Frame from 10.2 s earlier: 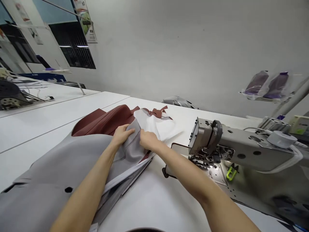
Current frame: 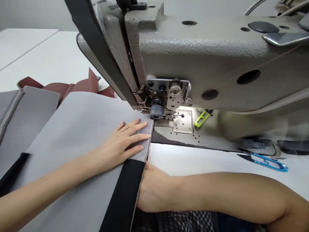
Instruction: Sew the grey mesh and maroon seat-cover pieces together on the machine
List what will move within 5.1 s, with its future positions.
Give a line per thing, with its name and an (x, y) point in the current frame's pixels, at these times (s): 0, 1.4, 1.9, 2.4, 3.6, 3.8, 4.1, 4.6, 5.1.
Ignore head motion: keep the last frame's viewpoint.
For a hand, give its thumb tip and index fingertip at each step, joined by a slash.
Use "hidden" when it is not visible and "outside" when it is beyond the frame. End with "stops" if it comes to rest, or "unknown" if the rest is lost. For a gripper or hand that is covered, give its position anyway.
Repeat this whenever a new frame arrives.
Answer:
grey mesh and maroon seat cover: (68, 155) (54, 168) outside (49, 150) (65, 135) (63, 138) (65, 136) (64, 138) (66, 136)
left hand: (143, 147)/(150, 138) (100, 118)/(110, 112) unknown
right hand: (128, 193)/(120, 191) (138, 165)/(132, 161) (132, 169)/(130, 172) (126, 183)/(126, 182) (140, 161)/(139, 161) (144, 163)/(144, 167) (164, 132)/(152, 127) (174, 118)/(177, 122) (174, 117)/(177, 124)

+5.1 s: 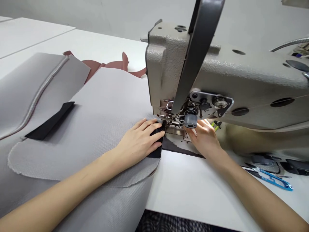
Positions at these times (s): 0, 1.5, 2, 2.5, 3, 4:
grey mesh and maroon seat cover: (82, 132) (56, 162) (60, 153) (64, 146) (88, 126) (88, 125)
left hand: (159, 142)/(163, 134) (136, 134)/(142, 119) unknown
right hand: (188, 125)/(189, 132) (175, 164)/(159, 161) unknown

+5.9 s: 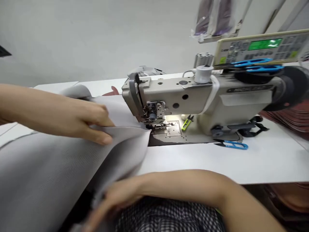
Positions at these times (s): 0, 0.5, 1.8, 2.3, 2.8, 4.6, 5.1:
grey mesh and maroon seat cover: (72, 155) (101, 127) (101, 138) (100, 138) (102, 139) (103, 137) (93, 136)
left hand: (121, 112)/(111, 123) (153, 173)/(136, 174) (142, 136)/(144, 137) (144, 136)/(145, 135) (147, 135)/(147, 136) (145, 133)/(148, 134) unknown
right hand: outside/(87, 212) (140, 176)/(142, 171) (151, 157)/(146, 154) (151, 153)/(144, 147) (153, 156)/(147, 156) (151, 153)/(141, 143) unknown

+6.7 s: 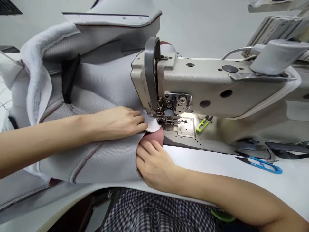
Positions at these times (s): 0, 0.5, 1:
grey mesh and maroon seat cover: (87, 110) (94, 110) (97, 115)
left hand: (139, 128)/(139, 131) (151, 126)/(148, 131) (146, 136)/(154, 134)
right hand: (134, 175)/(136, 165) (151, 168)/(144, 159) (137, 163)/(133, 153)

